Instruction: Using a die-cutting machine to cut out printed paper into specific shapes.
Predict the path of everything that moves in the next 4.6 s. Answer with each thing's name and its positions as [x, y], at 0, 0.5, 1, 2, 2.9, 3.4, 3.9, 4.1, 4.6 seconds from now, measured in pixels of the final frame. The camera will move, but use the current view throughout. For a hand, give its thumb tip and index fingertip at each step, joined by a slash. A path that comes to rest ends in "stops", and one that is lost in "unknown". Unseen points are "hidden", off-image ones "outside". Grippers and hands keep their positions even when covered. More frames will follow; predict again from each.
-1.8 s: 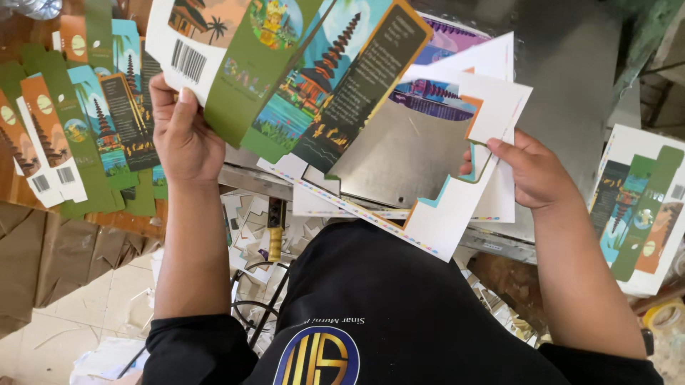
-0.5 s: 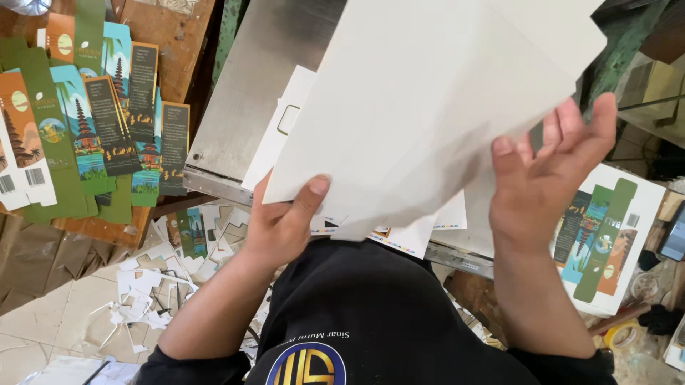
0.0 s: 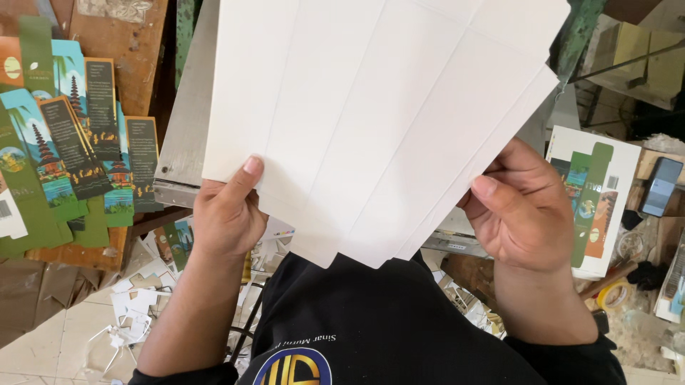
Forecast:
die-cut printed box blank: [375, 112] [370, 123] [406, 90] [302, 78] [197, 157] [44, 168] hidden hidden hidden
white paper offcut frame: [280, 228] [308, 200] [325, 182] outside [128, 313] stops
printed packaging sheet: [586, 201] [586, 201] [586, 201] [586, 201] [586, 201] [586, 201] [608, 218] [602, 222] [612, 226]
left hand: [256, 167]/[263, 180] [244, 165]/[239, 126] [310, 233]/[322, 214] outside [100, 241]/[104, 222] [90, 219]/[83, 203] [113, 133]/[96, 118] [220, 115]/[205, 96] [356, 164]/[355, 134]
right hand: [481, 188]/[471, 144] [474, 191]/[463, 143] [481, 146]/[483, 100] [399, 123]/[387, 86] [362, 187]/[346, 164] [460, 203]/[461, 185] [551, 244]/[559, 242] [515, 252]/[532, 259] [537, 257]/[541, 256]

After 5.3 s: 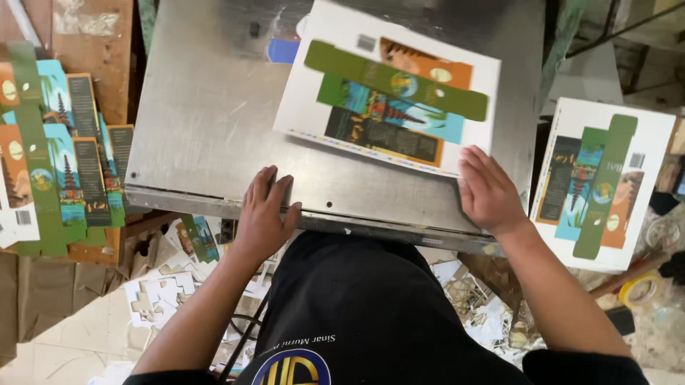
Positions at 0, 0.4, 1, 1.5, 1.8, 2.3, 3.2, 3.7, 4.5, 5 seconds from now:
printed packaging sheet: [391, 91] [335, 69] [328, 71] [332, 69] [328, 39] hidden hidden [328, 62] [316, 164] [336, 179]
yellow-handled machine lever: [230, 250] [230, 250] [226, 250] [238, 241] [232, 224] [234, 224] [211, 245] stops
left hand: [298, 212]/[290, 185] [267, 251]/[259, 242] [229, 237]/[228, 249] [230, 228]/[232, 240] [239, 226]/[224, 230] [252, 222]/[227, 217] [265, 49]/outside [281, 234]/[244, 215] [257, 215]/[255, 196] [245, 226]/[242, 196]
right hand: [461, 185]/[462, 169] [417, 152]/[414, 132] [417, 149]/[413, 129] [417, 150]/[411, 129] [391, 112]/[415, 96] [365, 149]/[365, 113] [367, 225]/[368, 191] [376, 159]/[387, 119] [438, 180]/[472, 144] [525, 190]/[530, 150]

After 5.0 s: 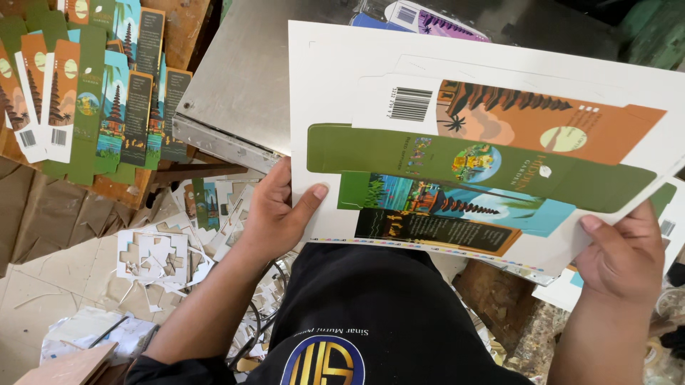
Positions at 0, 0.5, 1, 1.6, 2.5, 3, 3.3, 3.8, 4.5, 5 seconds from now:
printed packaging sheet: [471, 160] [490, 168] [465, 115] [438, 79] [429, 40] [433, 32] [437, 27] [438, 23] [440, 10] [437, 17]
left hand: [323, 192]/[325, 162] [325, 183]/[323, 156] [313, 117]/[295, 74] [355, 63]/[354, 46] [387, 12]/outside [401, 10]/outside outside outside outside outside
right hand: [591, 225]/[605, 188] [622, 261]/[646, 216] [565, 202]/[590, 178] [495, 134]/[517, 121] [449, 52]/[461, 34] [402, 20]/outside [385, 19]/outside [381, 17]/outside [383, 3]/outside [382, 17]/outside

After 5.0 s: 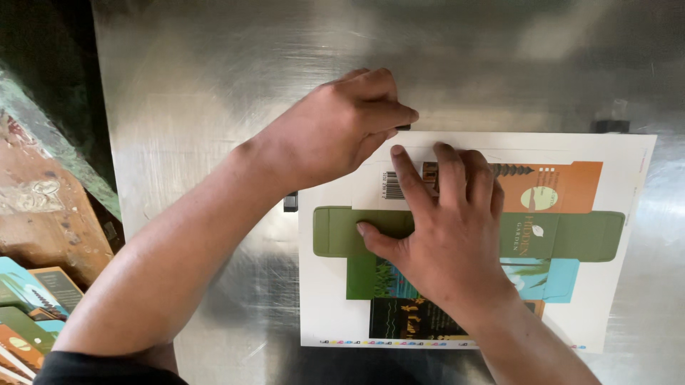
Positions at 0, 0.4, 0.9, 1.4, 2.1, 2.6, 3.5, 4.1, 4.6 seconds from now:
printed packaging sheet: [469, 241] [471, 234] [474, 241] [472, 246] [473, 253] [468, 253] [474, 345] outside outside
left hand: [396, 126]/[414, 126] [387, 120]/[395, 123] [385, 146]/[388, 117] [336, 166]/[324, 136] [393, 132]/[394, 134] [390, 126]/[389, 120] [335, 355]/[283, 289] [291, 362]/[285, 358] outside
right hand: [364, 226]/[401, 159] [362, 224]/[403, 160] [352, 233]/[402, 157] [353, 233]/[401, 157] [352, 238]/[413, 156] [351, 231]/[401, 158] [604, 301]/[679, 272] [588, 346]/[615, 338] [547, 366]/[580, 350]

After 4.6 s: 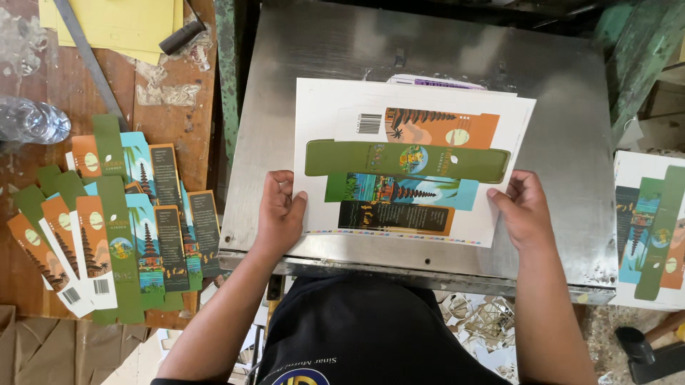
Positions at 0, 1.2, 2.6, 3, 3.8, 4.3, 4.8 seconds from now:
printed packaging sheet: [407, 163] [287, 236] hidden [226, 211] [154, 256] stops
printed packaging sheet: [653, 230] [653, 230] [644, 242] [683, 244] [436, 131] [434, 131] [447, 136]
yellow-handled machine lever: [278, 308] [278, 308] [278, 308] [278, 308] [278, 299] [279, 292] [298, 300]
left hand: [303, 201]/[297, 187] [213, 233]/[206, 219] unknown
right hand: [493, 198]/[508, 180] [450, 208]/[448, 179] [579, 287]/[593, 284] [647, 300]/[653, 292] [509, 206]/[508, 185] [507, 207]/[501, 187] [461, 229]/[469, 179]

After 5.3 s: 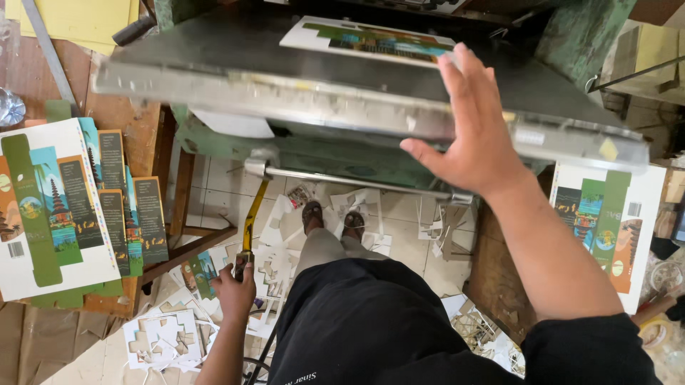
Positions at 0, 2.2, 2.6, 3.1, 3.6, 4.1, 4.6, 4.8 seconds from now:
printed packaging sheet: [369, 41] [372, 134] [365, 209] [366, 210] [404, 207] [431, 228] [435, 234] [440, 236]
yellow-handled machine lever: [241, 273] hidden [233, 295] [233, 295] hidden hidden hidden hidden
left hand: [249, 271]/[231, 272] [339, 184]/[307, 159] [317, 279]/[293, 257] [290, 233]/[289, 223] [261, 252]/[256, 238] [258, 267]/[252, 253] [256, 269]/[248, 257] [263, 272]/[252, 265]
right hand: [404, 148]/[443, 67] [584, 358]/[630, 335] [433, 206]/[459, 171] [420, 231]/[455, 177] [533, 214]/[529, 177] [617, 258]/[623, 199] [615, 266]/[629, 203] [623, 264]/[640, 196]

